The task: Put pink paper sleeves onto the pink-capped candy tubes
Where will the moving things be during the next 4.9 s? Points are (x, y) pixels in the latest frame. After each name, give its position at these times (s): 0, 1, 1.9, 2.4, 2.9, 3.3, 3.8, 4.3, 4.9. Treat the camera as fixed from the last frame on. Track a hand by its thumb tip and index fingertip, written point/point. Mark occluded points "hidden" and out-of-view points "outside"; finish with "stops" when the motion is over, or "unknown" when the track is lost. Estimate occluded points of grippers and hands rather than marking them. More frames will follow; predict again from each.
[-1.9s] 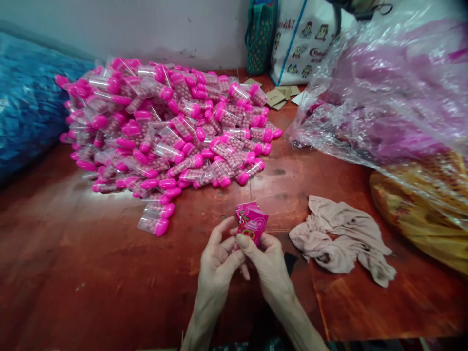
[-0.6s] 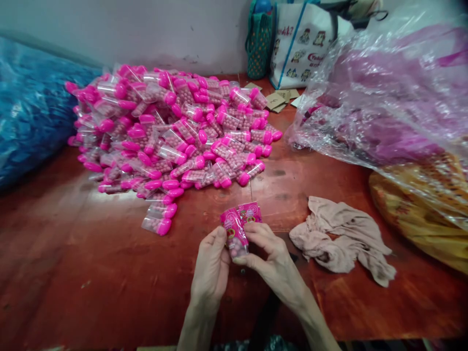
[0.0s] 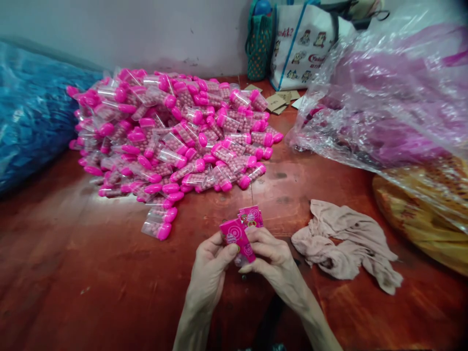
pink-capped candy tube: (156, 229) (156, 229) (156, 229) (156, 229) (156, 229) (155, 231) (197, 249) (197, 249) (211, 252)
pink-capped candy tube: (162, 214) (162, 214) (162, 214) (162, 214) (162, 214) (161, 216) (198, 231) (198, 231) (206, 234)
pink-capped candy tube: hidden hidden hidden hidden hidden (156, 207) (209, 203) stops
left hand: (241, 246)/(240, 230) (235, 251)/(226, 229) unknown
right hand: (239, 267)/(233, 263) (239, 276)/(237, 267) (261, 276)/(254, 260) (330, 256)/(327, 240) (339, 259)/(330, 240) (335, 256)/(331, 240) (332, 253)/(331, 239) (331, 249)/(330, 238) (330, 249)/(329, 237)

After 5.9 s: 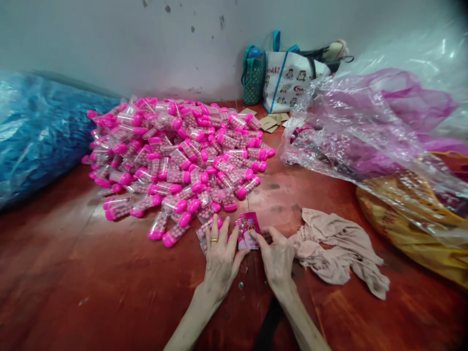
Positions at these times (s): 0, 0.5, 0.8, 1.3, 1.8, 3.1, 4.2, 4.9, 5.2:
pink-capped candy tube: hidden hidden hidden hidden hidden (228, 254) hidden (216, 250) (218, 251)
pink printed sleeve: (249, 228) (252, 229) (249, 230) (250, 231) (258, 231) (236, 262) (223, 258) (186, 247) (188, 244)
left hand: (244, 248)/(239, 227) (247, 249)/(241, 226) (247, 246)/(242, 224) (247, 247)/(243, 226) (249, 250)/(230, 218) (237, 248)/(232, 256) (216, 248)/(211, 244) (172, 240)/(171, 237) (174, 237)/(174, 233)
right hand: (257, 231)/(257, 235) (262, 234)/(257, 233) (259, 235)/(256, 236) (262, 233)/(259, 234) (269, 234)/(266, 242) (246, 258)/(238, 262) (235, 259)/(232, 266) (210, 270)/(209, 262) (218, 262)/(209, 264)

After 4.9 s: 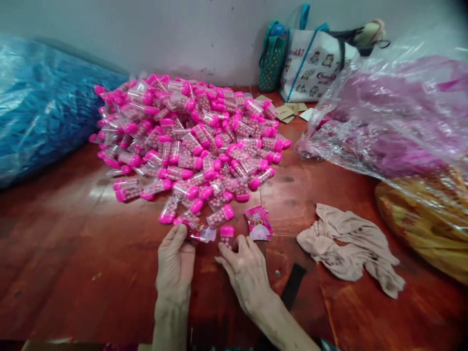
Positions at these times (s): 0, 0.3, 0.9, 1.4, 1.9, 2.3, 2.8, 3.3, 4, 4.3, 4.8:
pink-capped candy tube: (227, 238) (231, 239) (242, 242) (247, 233) (250, 232) (249, 230) (248, 232) (250, 236) (263, 245) (262, 248) (260, 240)
pink printed sleeve: (199, 232) (201, 230) (220, 226) (231, 216) (232, 213) (235, 212) (241, 214) (244, 214) (257, 214) (260, 218) (272, 217)
left hand: (186, 224)/(184, 221) (188, 222)/(187, 218) (209, 220)/(208, 216) (217, 214)/(230, 210) (242, 225)/(241, 219) (246, 227)/(249, 223) (250, 229)/(255, 225) (253, 233)/(259, 228) (256, 237)/(261, 228) (262, 243)/(265, 234) (264, 244)/(264, 240)
right hand: (221, 257)/(220, 249) (230, 249)/(222, 250) (247, 251)/(247, 250) (250, 244)/(248, 247) (252, 246)/(251, 251) (252, 247)/(250, 253) (249, 248)/(248, 256) (248, 248)/(250, 261) (272, 230)/(263, 221) (268, 230)/(261, 235) (266, 233)/(259, 230)

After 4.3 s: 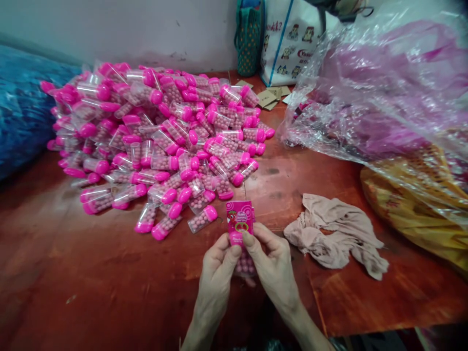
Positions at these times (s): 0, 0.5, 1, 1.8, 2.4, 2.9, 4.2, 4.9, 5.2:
pink-capped candy tube: (243, 253) (241, 245) (250, 248) (253, 244) (252, 247) (250, 237) (249, 234) (239, 230) (231, 235)
pink printed sleeve: (240, 220) (254, 218) (274, 225) (268, 218) (271, 224) (259, 212) (242, 216) (242, 229) (235, 235)
left hand: (243, 248)/(247, 237) (245, 248)/(246, 243) (260, 258)/(259, 249) (258, 251)/(257, 244) (265, 251)/(262, 245) (258, 241)/(247, 223) (246, 225)/(245, 226) (245, 240)/(239, 225) (239, 248)/(233, 234)
right hand: (247, 234)/(241, 240) (246, 237)/(240, 234) (258, 232)/(260, 229) (263, 232)/(257, 240) (256, 231)/(249, 235) (262, 227)/(254, 231) (250, 240)/(249, 243) (251, 243)/(252, 248) (248, 253)/(247, 258)

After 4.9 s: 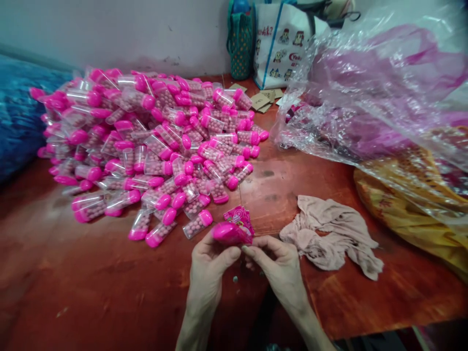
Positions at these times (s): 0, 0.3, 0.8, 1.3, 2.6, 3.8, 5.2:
pink-capped candy tube: (233, 235) (225, 240) (218, 259) (192, 259) hidden hidden hidden
pink printed sleeve: (235, 234) (229, 240) (222, 259) (190, 253) hidden hidden hidden
pink printed sleeve: hidden hidden hidden hidden hidden (240, 223) (237, 238)
left hand: (239, 245)/(233, 230) (232, 253)/(227, 239) (225, 270)/(221, 260) (190, 260)/(189, 256) (273, 263)/(276, 254) (234, 235)/(231, 228) (246, 236)/(242, 231)
right hand: (245, 247)/(246, 252) (242, 258)/(241, 263) (236, 277)/(238, 279) (230, 286)/(229, 302) (320, 246)/(315, 238) (252, 228)/(252, 237) (244, 248)/(242, 258)

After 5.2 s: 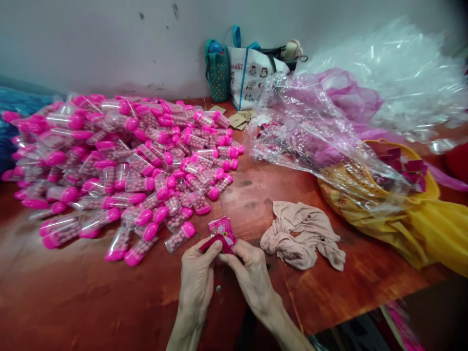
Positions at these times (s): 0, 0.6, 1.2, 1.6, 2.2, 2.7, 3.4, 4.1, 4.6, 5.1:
pink printed sleeve: (216, 245) (209, 250) (211, 250) (206, 253) (213, 253) (208, 258) (209, 260) (192, 274) (165, 283) (134, 274)
pink-capped candy tube: (180, 237) (180, 237) (180, 237) (180, 237) (180, 237) (180, 237) (180, 237) (180, 237) (180, 237) (187, 247)
left hand: (223, 242)/(221, 237) (220, 246)/(217, 247) (218, 247)/(216, 246) (214, 248)/(210, 245) (207, 242)/(210, 237) (207, 250)/(198, 237) (210, 255)/(198, 257) (189, 273)/(187, 274) (156, 277)/(156, 277) (116, 273)/(110, 274)
right hand: (223, 254)/(222, 263) (219, 259)/(216, 269) (217, 262)/(215, 270) (211, 269)/(213, 277) (217, 259)/(215, 274) (207, 272)/(212, 259) (221, 255)/(213, 261) (202, 269)/(197, 277) (179, 269)/(175, 268) (174, 268)/(173, 266)

